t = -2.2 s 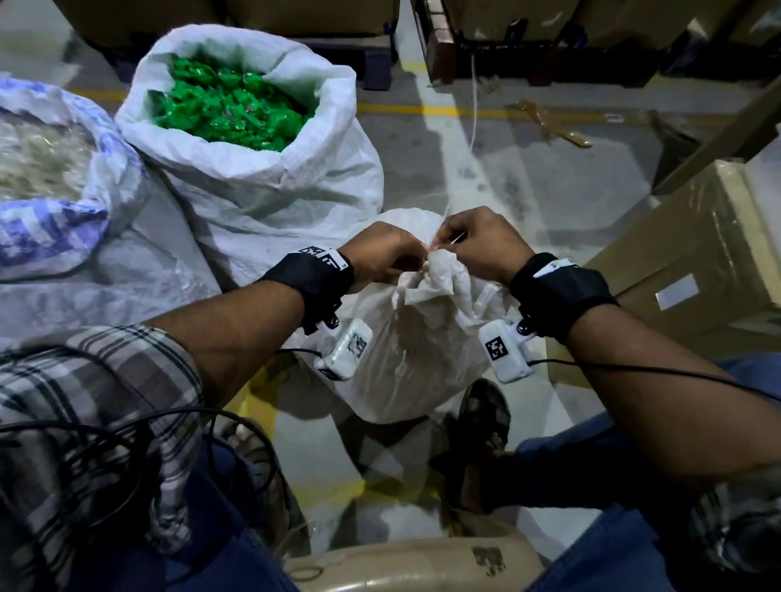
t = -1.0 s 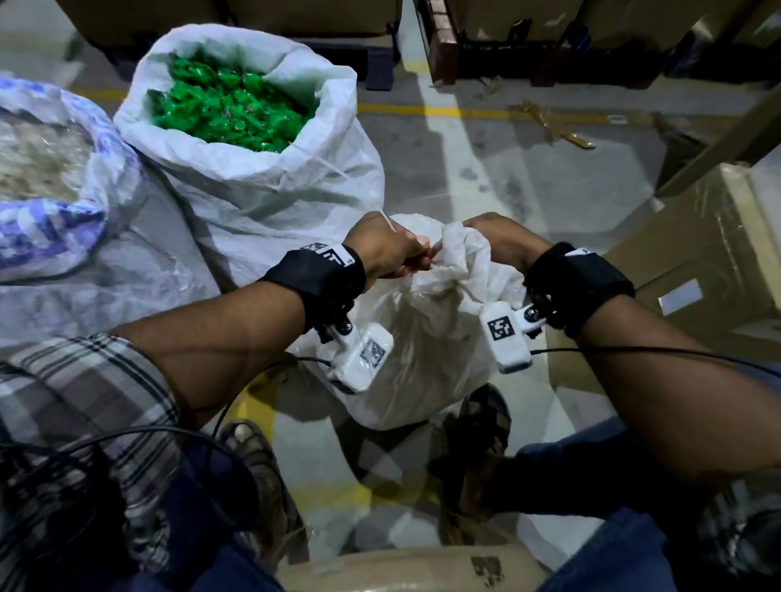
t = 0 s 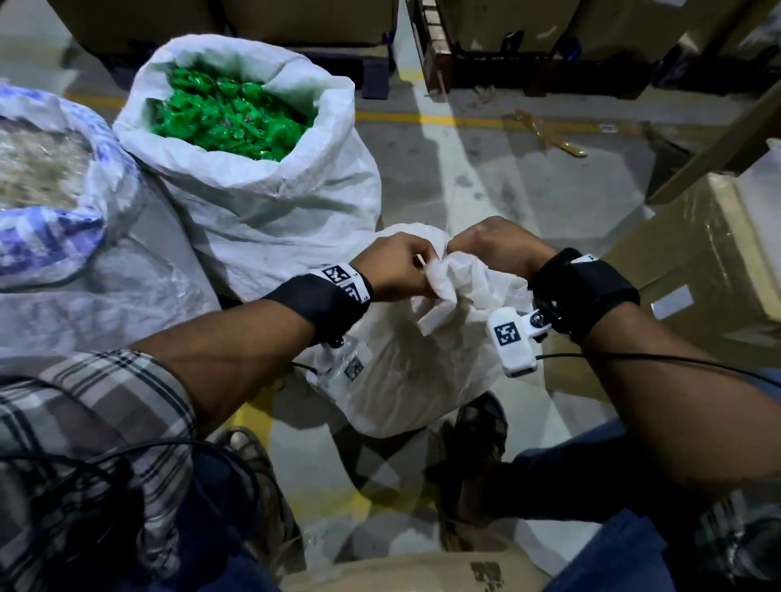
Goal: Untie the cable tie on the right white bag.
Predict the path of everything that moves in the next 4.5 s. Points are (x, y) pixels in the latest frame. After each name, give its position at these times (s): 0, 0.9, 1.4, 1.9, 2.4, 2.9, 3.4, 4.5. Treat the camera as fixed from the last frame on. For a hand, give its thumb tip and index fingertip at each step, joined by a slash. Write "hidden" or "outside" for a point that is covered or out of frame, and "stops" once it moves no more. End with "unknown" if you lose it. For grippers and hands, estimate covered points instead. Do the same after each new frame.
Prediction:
white cable tie: (421, 260) (467, 232) (452, 247) (441, 252) (424, 255) (422, 260) (400, 258) (452, 244)
left hand: (439, 289)/(434, 279) (419, 270)/(426, 269) (416, 275)/(422, 268) (432, 323)/(419, 270) (441, 282)/(431, 265) (426, 267)/(432, 273) (427, 276)/(431, 277) (441, 252)/(430, 250)
right hand: (448, 250)/(454, 263) (455, 264)/(444, 265) (452, 262)/(448, 266) (450, 264)/(445, 274) (440, 272)/(440, 272) (446, 272)/(444, 277) (444, 275)/(445, 277) (462, 248)/(456, 255)

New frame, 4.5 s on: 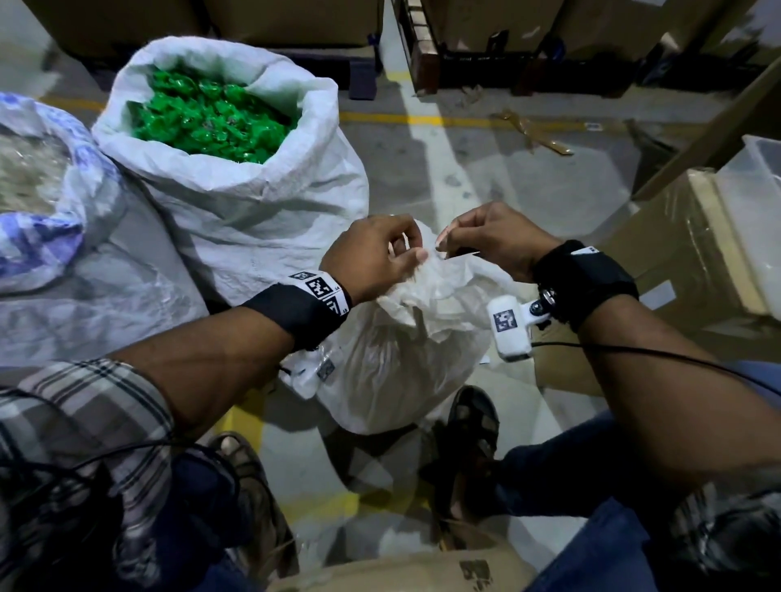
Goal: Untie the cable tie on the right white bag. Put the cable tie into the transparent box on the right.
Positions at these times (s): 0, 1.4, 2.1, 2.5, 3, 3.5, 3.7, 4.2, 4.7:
white cable tie: (437, 244) hidden (475, 62) (581, 25) outside outside outside outside outside
white woven bag of clear plastic pieces: (397, 339) (394, 327) (393, 364) stops
left hand: (425, 252)/(414, 250) (447, 183)/(463, 173) (490, 58)/(493, 64) (574, 41)/(581, 56) outside outside outside outside (770, 233)/outside
right hand: (447, 248)/(441, 255) (518, 80)/(522, 85) (500, 125)/(485, 121) (617, 90)/(609, 101) outside outside outside outside outside

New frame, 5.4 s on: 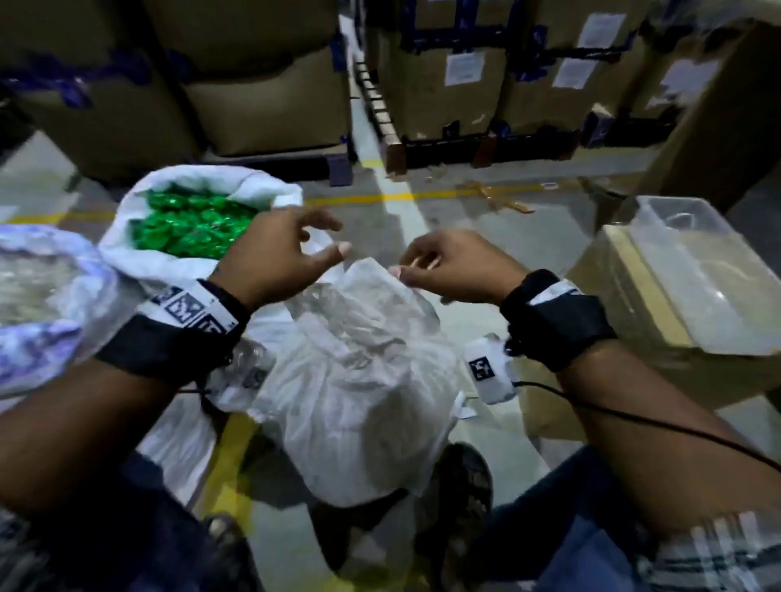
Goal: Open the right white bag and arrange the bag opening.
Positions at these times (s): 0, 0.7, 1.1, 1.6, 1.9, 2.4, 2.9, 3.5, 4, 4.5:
white woven bag of clear plastic pieces: (364, 391) (336, 380) (351, 346) (340, 383) (343, 355) (342, 358) (349, 357) (351, 357) (356, 357) (358, 358)
left hand: (349, 246)/(340, 231) (258, 284)/(270, 285) (178, 195)/(187, 193) (251, 238)/(247, 212) (186, 209)/(185, 185) (205, 206)/(201, 174) (353, 285)/(355, 254) (331, 269)/(338, 266) (344, 278)/(360, 254) (335, 274)/(351, 274)
right hand: (390, 274)/(404, 277) (367, 281)/(383, 265) (499, 201)/(487, 186) (332, 323)/(321, 286) (417, 297)/(443, 257) (394, 291)/(393, 281) (413, 260)/(403, 273) (396, 269)/(391, 247) (404, 270)/(403, 281) (394, 326)/(406, 302)

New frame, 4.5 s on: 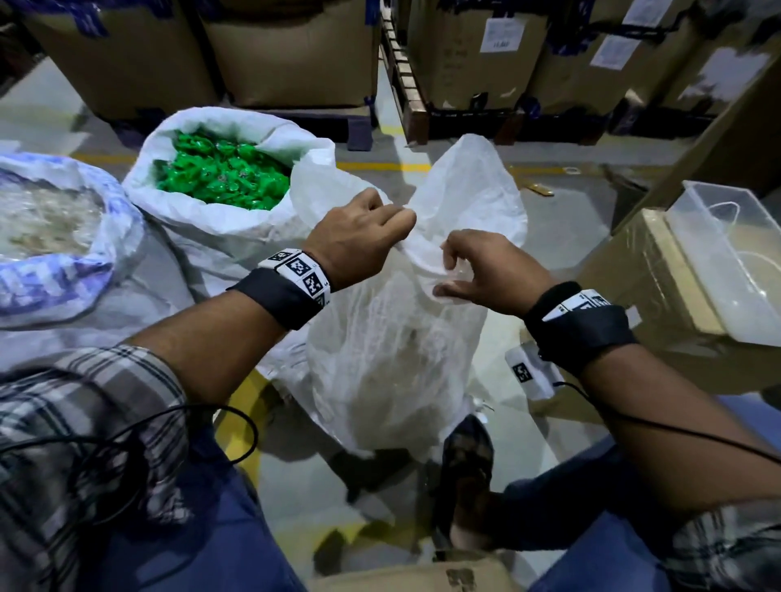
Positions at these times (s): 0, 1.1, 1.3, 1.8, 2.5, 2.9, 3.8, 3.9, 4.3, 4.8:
white woven bag of clear plastic pieces: (397, 317) (399, 320) (398, 322) (410, 328) (405, 323) (410, 330) (405, 331) (405, 331) (404, 337) (408, 328)
left hand: (383, 230)/(398, 231) (393, 251)/(397, 244) (395, 239)/(400, 245) (394, 213)/(413, 203) (406, 243)/(407, 240) (431, 265)/(435, 238) (389, 284)/(402, 279) (390, 285)/(402, 280) (397, 287)/(408, 285) (365, 227)/(375, 226)
right hand: (436, 289)/(450, 265) (469, 287)/(465, 270) (473, 298)/(472, 277) (492, 244)/(489, 239) (527, 220)/(528, 239) (502, 244)/(508, 254) (501, 236)/(528, 234) (510, 226)/(524, 225) (506, 253)/(503, 256) (520, 253)/(532, 238)

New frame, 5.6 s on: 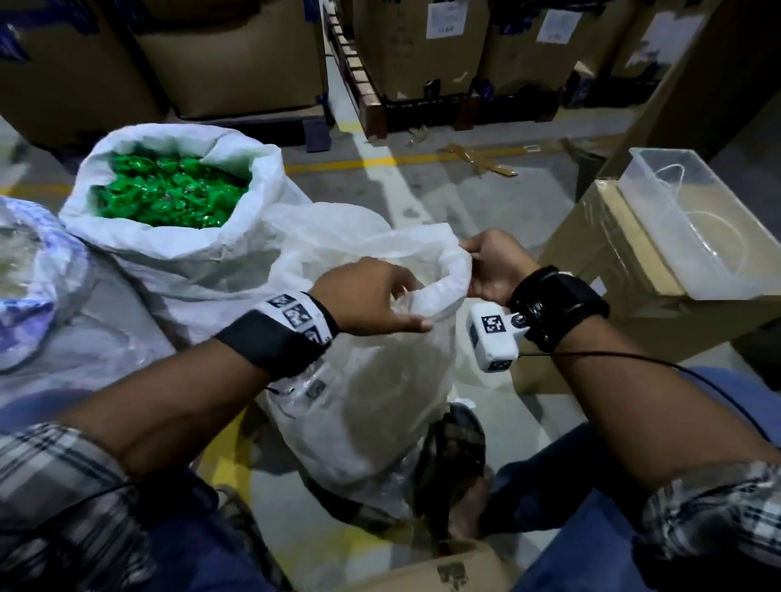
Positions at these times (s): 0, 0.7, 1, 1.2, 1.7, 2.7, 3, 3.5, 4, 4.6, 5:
white woven bag of clear plastic pieces: (369, 360) (367, 358) (399, 315) (399, 310) (386, 316) (388, 317) (387, 321) (391, 314) (385, 339) (381, 321) (397, 329)
left hand: (429, 328)/(414, 297) (395, 320)/(393, 310) (357, 248)/(363, 248) (337, 270)/(343, 268) (346, 315)/(378, 278) (386, 306)/(393, 265) (393, 307)/(392, 283) (330, 264)/(338, 263) (393, 361)/(402, 311) (360, 274)/(373, 248) (371, 292)/(377, 263)
right hand: (460, 257)/(439, 256) (469, 228)/(462, 229) (523, 227)/(508, 227) (496, 258)/(527, 223) (462, 252)/(470, 253) (475, 258)/(486, 242) (438, 249)/(464, 246) (485, 251)/(460, 246) (422, 281)/(453, 272) (484, 258)/(467, 254) (469, 240)/(484, 244)

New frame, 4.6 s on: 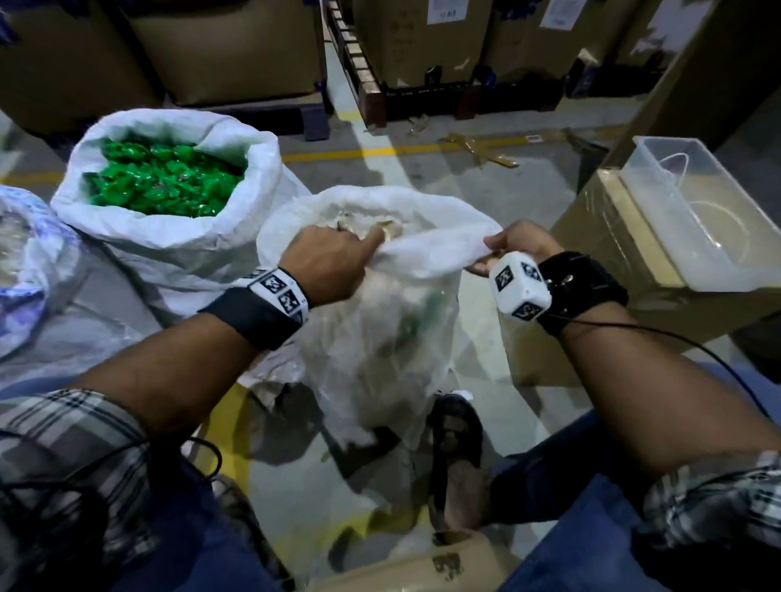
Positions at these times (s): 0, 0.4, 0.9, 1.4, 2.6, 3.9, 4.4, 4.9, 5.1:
white woven bag of clear plastic pieces: (378, 311) (394, 320) (390, 332) (405, 313) (396, 296) (397, 311) (396, 316) (397, 315) (382, 288)
left hand: (356, 263)/(370, 237) (368, 282)/(375, 252) (379, 310)/(371, 291) (326, 259)/(338, 246) (296, 224)/(288, 202) (327, 266)/(322, 264) (336, 285)/(326, 284) (329, 281)/(327, 270) (282, 245)/(295, 230)
right hand: (483, 248)/(466, 244) (468, 230)/(484, 234) (484, 262)/(480, 258) (498, 242)/(488, 239) (492, 247)/(485, 240) (479, 274)/(476, 275) (453, 273)/(503, 245) (468, 295)/(467, 288) (484, 271)/(483, 255)

